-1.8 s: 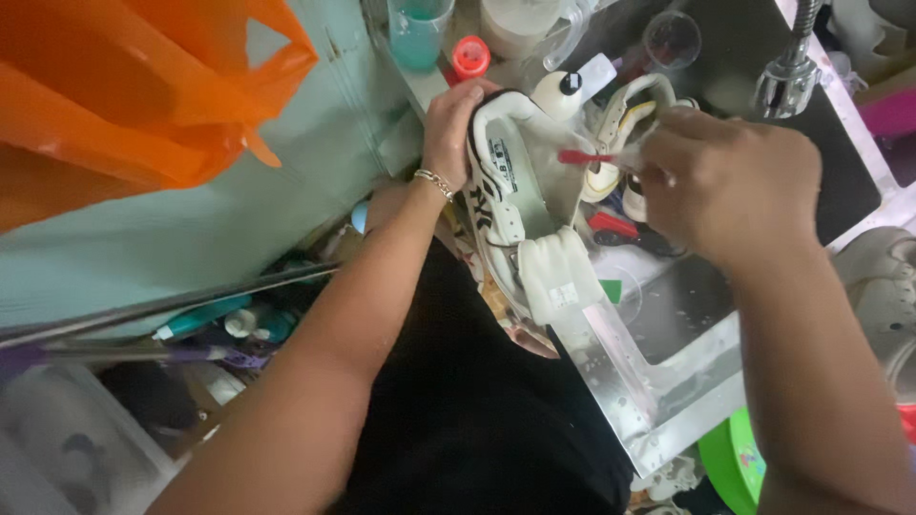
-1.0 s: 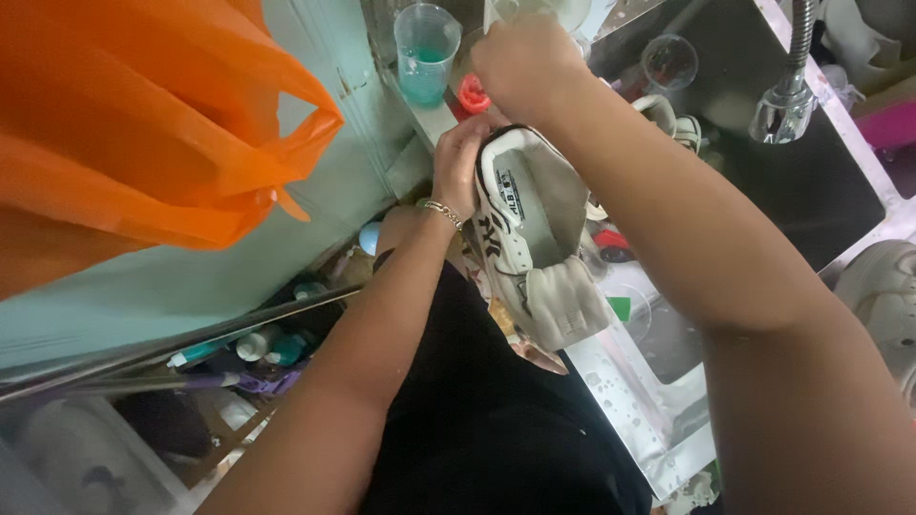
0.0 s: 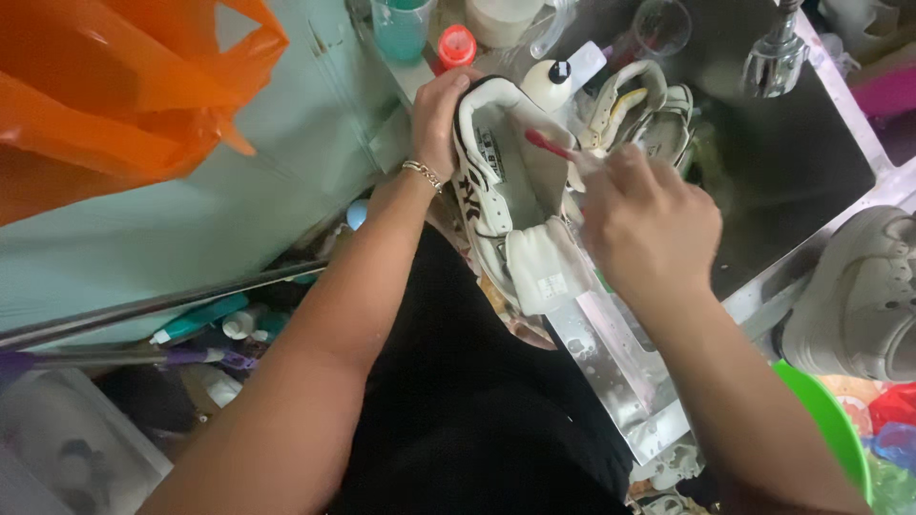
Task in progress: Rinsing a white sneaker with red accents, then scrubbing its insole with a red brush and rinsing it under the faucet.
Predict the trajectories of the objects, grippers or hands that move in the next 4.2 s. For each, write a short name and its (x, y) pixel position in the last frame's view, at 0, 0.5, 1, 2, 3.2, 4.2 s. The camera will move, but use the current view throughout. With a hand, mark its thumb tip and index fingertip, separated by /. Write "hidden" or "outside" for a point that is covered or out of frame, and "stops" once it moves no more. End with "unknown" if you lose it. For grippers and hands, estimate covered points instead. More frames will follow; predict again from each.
white sneaker with black NY logo: (518, 203) (522, 203) (523, 194) (705, 203) (735, 192) (735, 192)
red and white toothbrush: (565, 153) (561, 152) (643, 201) (792, 168) hidden (590, 235)
right hand: (619, 177)/(604, 186) (607, 178)/(580, 151) (598, 245)/(620, 253) (730, 199)/(760, 196) (628, 185)/(621, 207) (631, 172)/(637, 157)

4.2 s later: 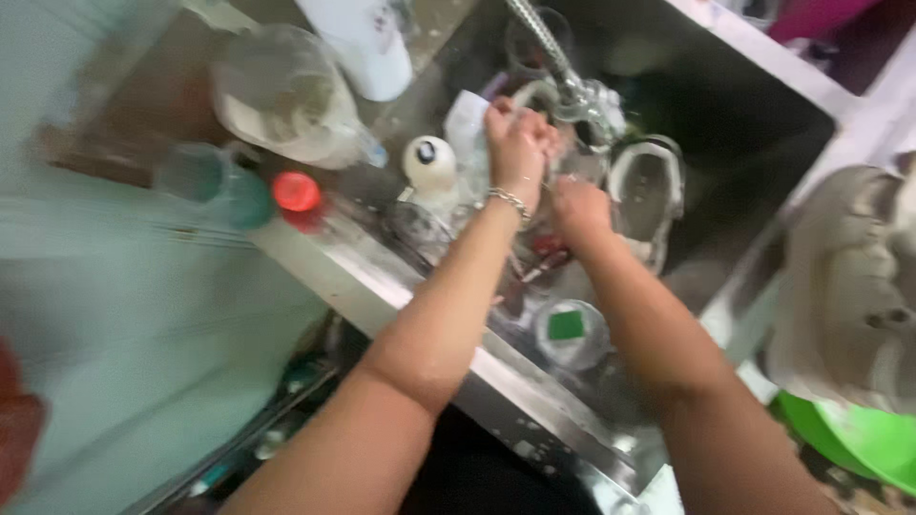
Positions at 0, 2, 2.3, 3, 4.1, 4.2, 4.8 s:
white sneaker with black NY logo: hidden (628, 147) (613, 168) (541, 213) (549, 184) (547, 184) (535, 178)
right hand: (556, 199)/(557, 180) (712, 167)/(667, 152) (673, 164)/(674, 165) (566, 254)/(578, 216) (623, 222)/(559, 254) (647, 256)/(543, 300) (566, 338)/(572, 343)

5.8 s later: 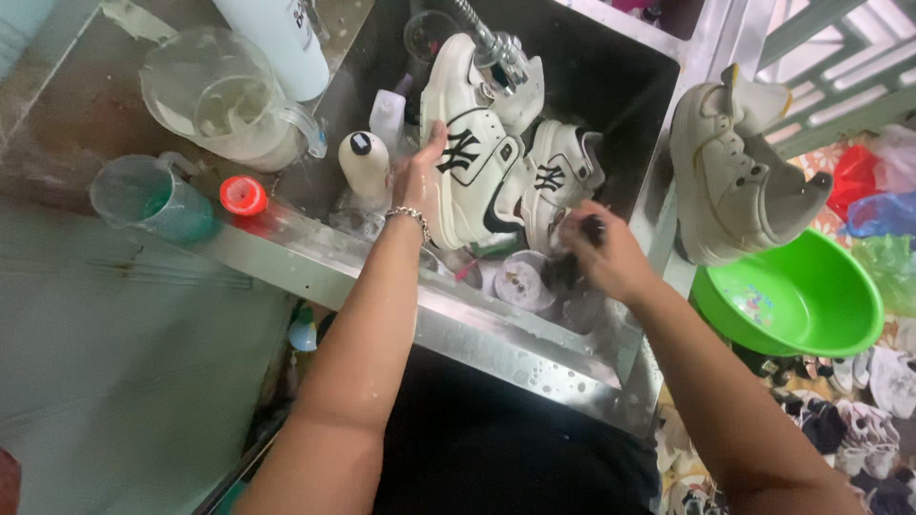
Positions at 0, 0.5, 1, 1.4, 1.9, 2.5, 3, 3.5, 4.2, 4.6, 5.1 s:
white sneaker with black NY logo: (475, 150) (477, 164) (480, 179) (512, 190) (530, 205) (535, 210) (530, 206) (527, 212) (538, 214) (547, 225) (563, 273)
black scrubbing brush: (584, 240) (574, 239) (562, 237) (554, 233) (557, 248) (544, 269) (530, 270) (579, 247) (571, 261) (533, 287) (589, 327)
left hand: (444, 121)/(444, 131) (469, 137)/(452, 147) (476, 147)/(467, 158) (502, 159)/(499, 158) (511, 175)/(523, 197) (517, 180)/(524, 197) (536, 179)/(533, 181) (521, 181)/(518, 176) (525, 188)/(530, 212) (539, 195)/(545, 206) (567, 246)/(513, 253)
right hand: (563, 240)/(562, 238) (538, 296)/(537, 289) (607, 277)/(586, 247) (565, 268)/(559, 244) (569, 260)/(565, 251) (569, 280)/(556, 268) (566, 283)/(559, 268) (589, 263)/(581, 256) (582, 282)/(580, 269) (560, 296)/(558, 280) (569, 342)/(566, 327)

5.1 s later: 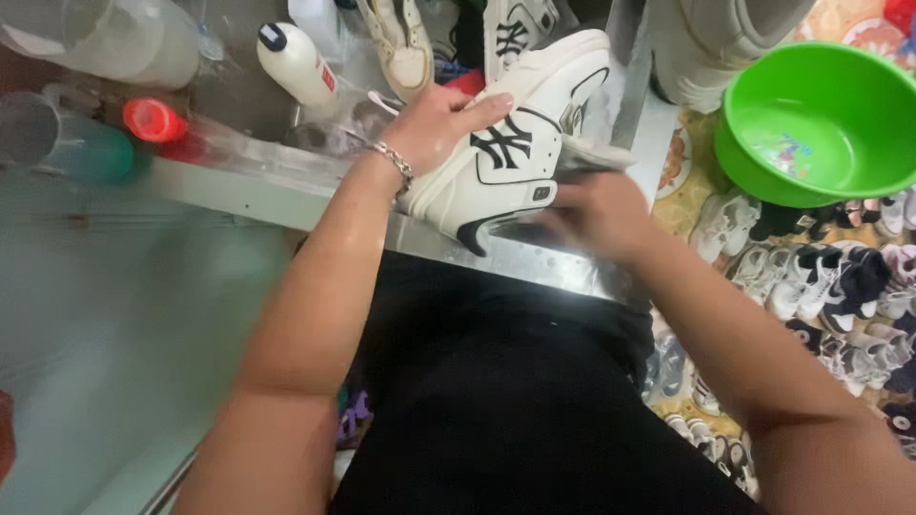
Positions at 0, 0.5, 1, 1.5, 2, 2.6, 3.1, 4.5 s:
white sneaker with black NY logo: (508, 143) (502, 141) (507, 141) (503, 139) (499, 140) (502, 140) (521, 129) (511, 125)
black scrubbing brush: (551, 200) (512, 224) (571, 174) (514, 219) (546, 206) (512, 224) (545, 202) (540, 222)
left hand: (507, 109)/(448, 130) (496, 100)/(430, 128) (502, 102)/(432, 127) (498, 98)/(430, 124) (496, 97)/(429, 126) (488, 95)/(429, 135) (474, 185)/(452, 101) (461, 190)/(451, 104)
right hand: (530, 220)/(528, 205) (527, 231)/(529, 222) (560, 215)/(562, 209) (533, 218)/(537, 222) (563, 221)/(559, 221) (538, 209)/(532, 213) (532, 217)/(536, 218) (541, 237)/(543, 234)

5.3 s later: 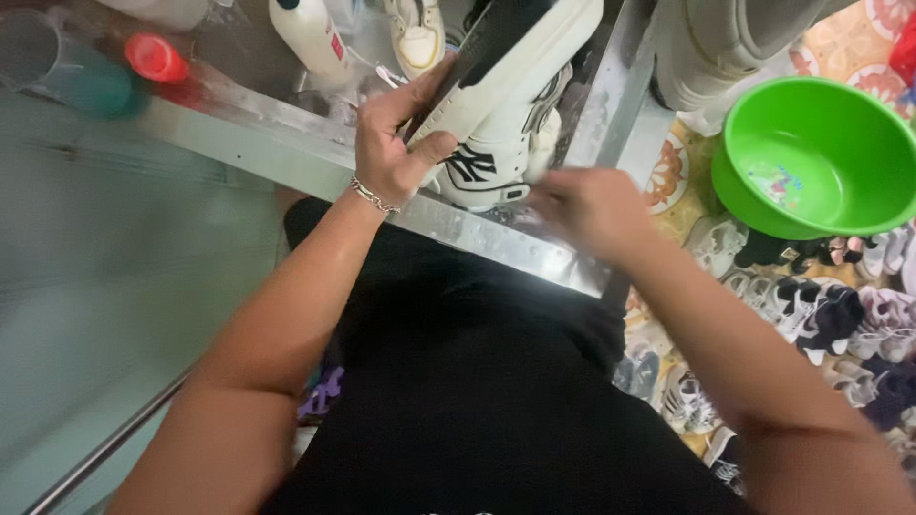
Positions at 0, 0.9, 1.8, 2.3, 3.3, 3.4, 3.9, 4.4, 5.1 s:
white sneaker with black NY logo: (504, 100) (502, 97) (500, 92) (474, 86) (428, 207) (455, 204) (459, 214) (464, 217) (473, 218)
black scrubbing brush: (527, 203) (517, 204) (507, 203) (510, 196) (545, 29) outside (514, 52) (529, 49) (562, 42)
left hand: (452, 144)/(452, 63) (445, 138)/(443, 57) (448, 132)/(443, 55) (417, 116)/(415, 46) (399, 182)/(425, 166) (391, 222)/(401, 210) (459, 112)/(458, 91) (424, 39)/(485, 81) (470, 51)/(491, 109)
right hand: (521, 208)/(533, 198) (512, 212)/(533, 215) (518, 206)/(522, 197) (527, 224)/(525, 198) (492, 119)/(516, 68) (475, 111)/(501, 41) (517, 96)/(519, 93) (477, 167)/(476, 161) outside

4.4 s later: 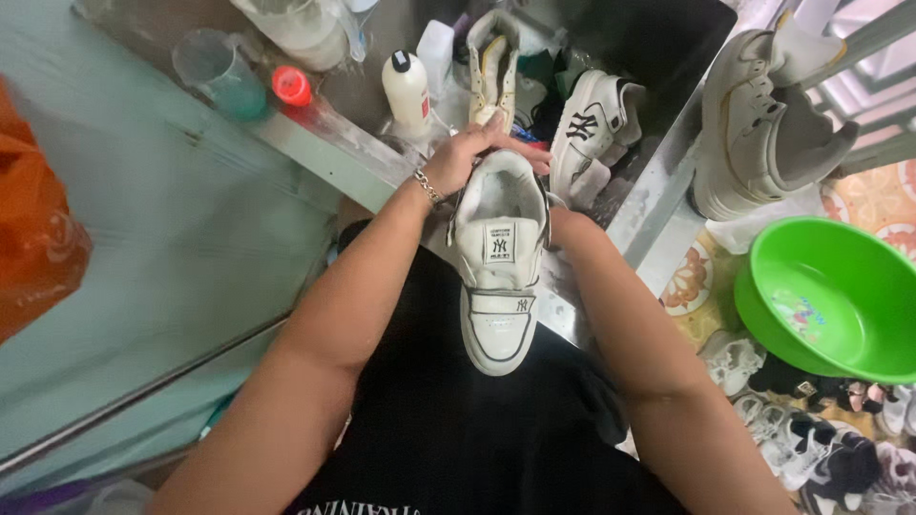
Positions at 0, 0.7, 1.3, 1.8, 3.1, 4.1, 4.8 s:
white sneaker with black NY logo: (501, 260) (505, 266) (510, 282) (511, 289) (506, 290) stops
black scrubbing brush: (585, 140) (614, 139) (529, 157) (554, 145) (554, 154) (528, 183) (525, 176)
left hand: (505, 114)/(544, 156) (535, 131)/(541, 179) (545, 161)/(554, 152) (548, 169)/(571, 148) (551, 171)/(566, 162) (551, 163)/(564, 165) (545, 165)/(558, 168)
right hand: (516, 226)/(516, 221) (754, 66)/(716, 74) (602, 45)/(589, 80) (630, 28)/(613, 65) (639, 39)/(615, 70) (615, 64)/(599, 99) (593, 56)/(576, 87)

